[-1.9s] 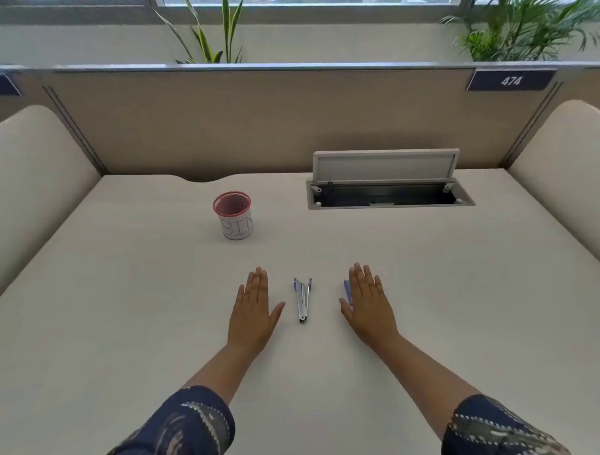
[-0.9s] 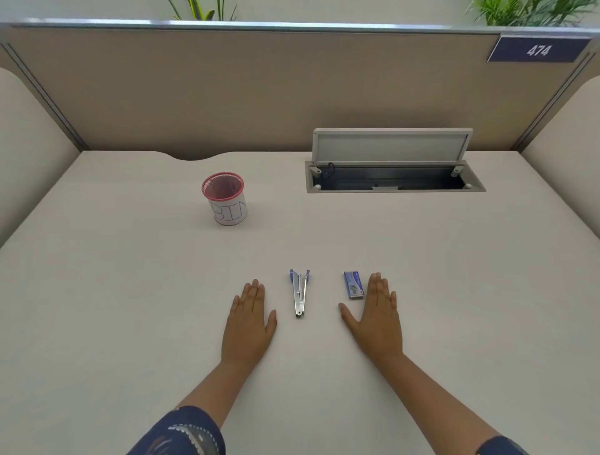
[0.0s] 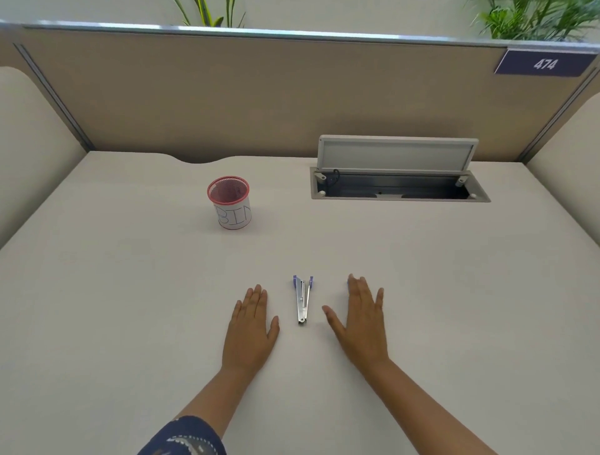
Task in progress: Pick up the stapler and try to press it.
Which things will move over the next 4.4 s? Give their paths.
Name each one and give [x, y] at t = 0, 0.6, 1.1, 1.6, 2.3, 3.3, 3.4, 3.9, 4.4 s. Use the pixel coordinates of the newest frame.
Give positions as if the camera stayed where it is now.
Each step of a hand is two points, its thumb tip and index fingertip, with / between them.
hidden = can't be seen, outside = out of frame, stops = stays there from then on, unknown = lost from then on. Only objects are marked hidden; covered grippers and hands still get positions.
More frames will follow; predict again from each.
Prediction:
blue and silver stapler: [303, 299] [305, 291] [322, 280] [326, 269] [323, 268] [333, 299] stops
right hand: [327, 301]/[351, 277] [309, 300]/[313, 295] [313, 282]/[315, 279] [306, 268]/[320, 256] [306, 267]/[314, 254] [327, 255]/[315, 282] [330, 254]/[316, 281] [342, 251]/[320, 278] [336, 253]/[318, 283]

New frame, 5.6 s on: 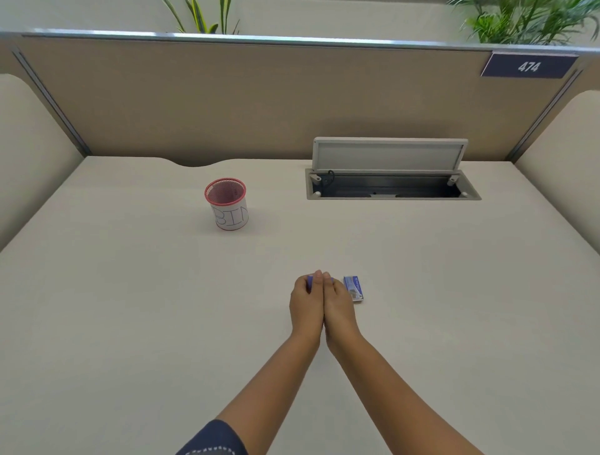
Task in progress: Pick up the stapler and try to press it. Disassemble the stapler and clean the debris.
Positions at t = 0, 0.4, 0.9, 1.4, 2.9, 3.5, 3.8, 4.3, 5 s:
blue and silver stapler: [310, 283] [303, 289] [300, 283] [327, 292] [314, 306] [317, 317] [317, 317] [318, 316] [303, 330]
left hand: [317, 269]/[325, 282] [307, 277]/[315, 283] [303, 273]/[311, 275] [284, 269]/[299, 269] [328, 282]/[332, 298] [334, 306]/[339, 303] [332, 326]/[339, 303] [327, 311]/[337, 303] [310, 304]/[312, 315]
right hand: [323, 274]/[308, 285] [315, 281]/[298, 293] [312, 274]/[299, 285] [353, 269]/[337, 266] [337, 266]/[317, 265] [343, 264]/[323, 263] [341, 265]/[320, 264] [342, 262]/[319, 261] [354, 274]/[348, 271]

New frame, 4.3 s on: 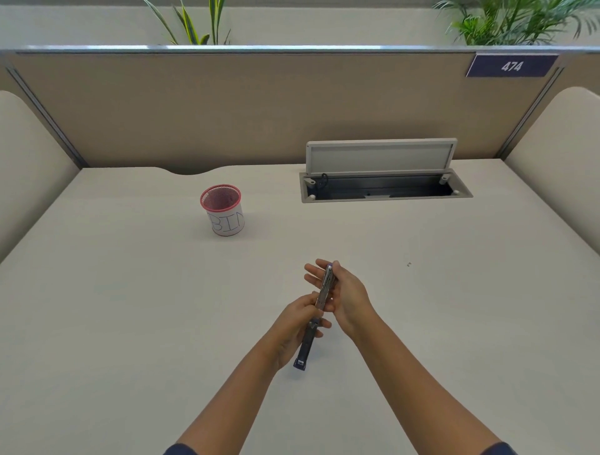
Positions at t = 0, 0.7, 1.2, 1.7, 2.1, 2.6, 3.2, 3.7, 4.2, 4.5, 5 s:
blue and silver stapler: [316, 317] [302, 332] [303, 320] [308, 322] [314, 330] [323, 329] stops
tiny bent staple debris: [409, 265] [409, 265] [409, 265] hidden hidden hidden hidden [256, 217] [221, 186] [228, 203] [240, 229]
left hand: [324, 311]/[334, 303] [307, 305]/[310, 316] [301, 291]/[292, 299] [309, 293]/[304, 308] [307, 292]/[306, 311] [310, 290]/[310, 302] [297, 302]/[288, 290] [293, 321]/[274, 300] [285, 312]/[273, 307] [287, 314]/[273, 307] [284, 318]/[275, 309]
right hand: [337, 262]/[315, 262] [350, 274]/[344, 271] [396, 280]/[399, 267] [405, 281]/[407, 262] [402, 288]/[394, 289] [398, 289]/[390, 285] [350, 256]/[344, 249] [261, 223]/[260, 215] [226, 192]/[223, 185] [229, 189]/[225, 180] [270, 222]/[265, 219]

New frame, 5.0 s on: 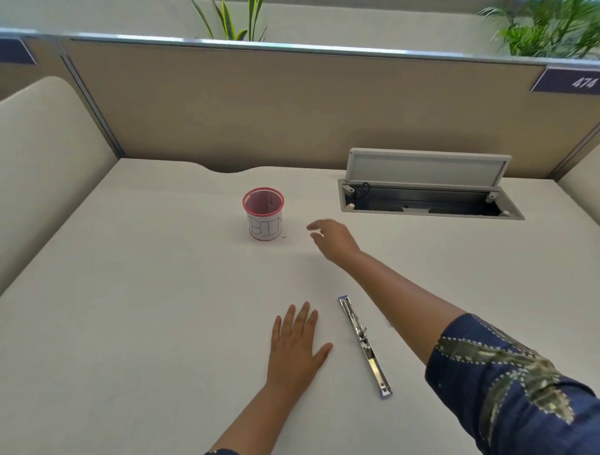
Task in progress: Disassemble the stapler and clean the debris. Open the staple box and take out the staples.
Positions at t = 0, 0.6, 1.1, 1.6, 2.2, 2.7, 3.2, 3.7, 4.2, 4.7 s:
small blue staple box: [398, 310] [398, 310] [398, 310] [398, 310] [398, 310] [401, 311] [405, 319] [381, 316] [381, 322] [381, 325]
strip of staples: hidden hidden hidden hidden hidden hidden hidden [392, 324] [395, 331] [395, 337]
left hand: [327, 336]/[314, 324] [311, 330]/[307, 305] [310, 331]/[306, 306] [309, 332]/[306, 309] [323, 344]/[320, 321] [356, 326]/[345, 302] [369, 304]/[363, 294] [359, 301]/[356, 296] [358, 304]/[355, 299] [365, 311]/[360, 304]
right hand: [316, 232]/[309, 228] [288, 234]/[288, 232] [296, 211]/[295, 212] [286, 185]/[286, 182] [406, 310]/[402, 292] [402, 323]/[408, 313] [407, 335]/[416, 313] [399, 339]/[411, 313] [414, 327]/[406, 323] [402, 326]/[399, 323]

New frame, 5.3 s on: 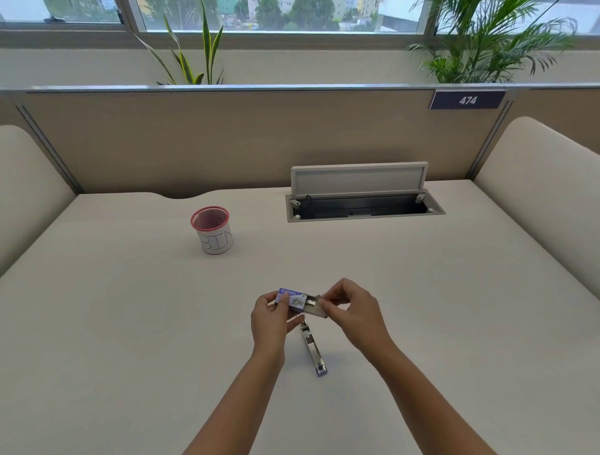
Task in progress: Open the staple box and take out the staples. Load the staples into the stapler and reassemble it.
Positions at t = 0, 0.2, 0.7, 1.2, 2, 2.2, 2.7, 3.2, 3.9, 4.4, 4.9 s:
blue and silver stapler: [310, 341] [310, 341] [310, 341] [310, 341] [310, 341] [310, 341] [310, 341] [310, 341] [297, 337] [289, 353] [284, 354]
small blue staple box: [298, 301] [298, 303] [295, 303] [299, 308] [311, 319] [333, 320] [344, 310] [341, 313] stops
strip of staples: [313, 303] [313, 311] [327, 318] hidden hidden hidden hidden hidden hidden hidden [294, 330]
left hand: [284, 294]/[283, 292] [285, 296]/[284, 294] [279, 298]/[280, 295] [292, 301]/[292, 299] [287, 314]/[294, 310] [276, 336]/[280, 329] [269, 342]/[277, 335] [265, 346]/[276, 339] [276, 337]/[278, 339] [282, 351]/[283, 349] [282, 349]/[280, 347]
right hand: [320, 300]/[326, 303] [316, 305]/[323, 303] [325, 307]/[319, 310] [313, 312]/[308, 308] [322, 316]/[320, 321] [339, 323]/[341, 326] [349, 312]/[349, 317] [351, 312]/[355, 323] [290, 317]/[291, 314] [286, 334]/[279, 335] [293, 330]/[286, 324]

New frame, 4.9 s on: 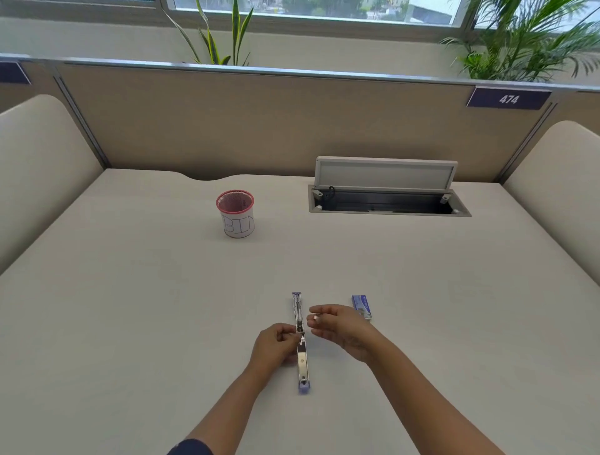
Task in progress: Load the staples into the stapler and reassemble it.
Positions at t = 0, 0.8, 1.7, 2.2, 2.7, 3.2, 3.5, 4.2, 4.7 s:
strip of staples: [315, 319] [307, 311] [303, 308] [303, 310] hidden hidden hidden hidden hidden
right hand: [314, 319]/[307, 312] [314, 301]/[310, 304] [306, 304]/[303, 305] [307, 306]/[309, 305] [323, 322]/[304, 315] [329, 308]/[316, 305] [337, 307]/[326, 300] [323, 348]/[303, 315] [324, 348]/[316, 323]

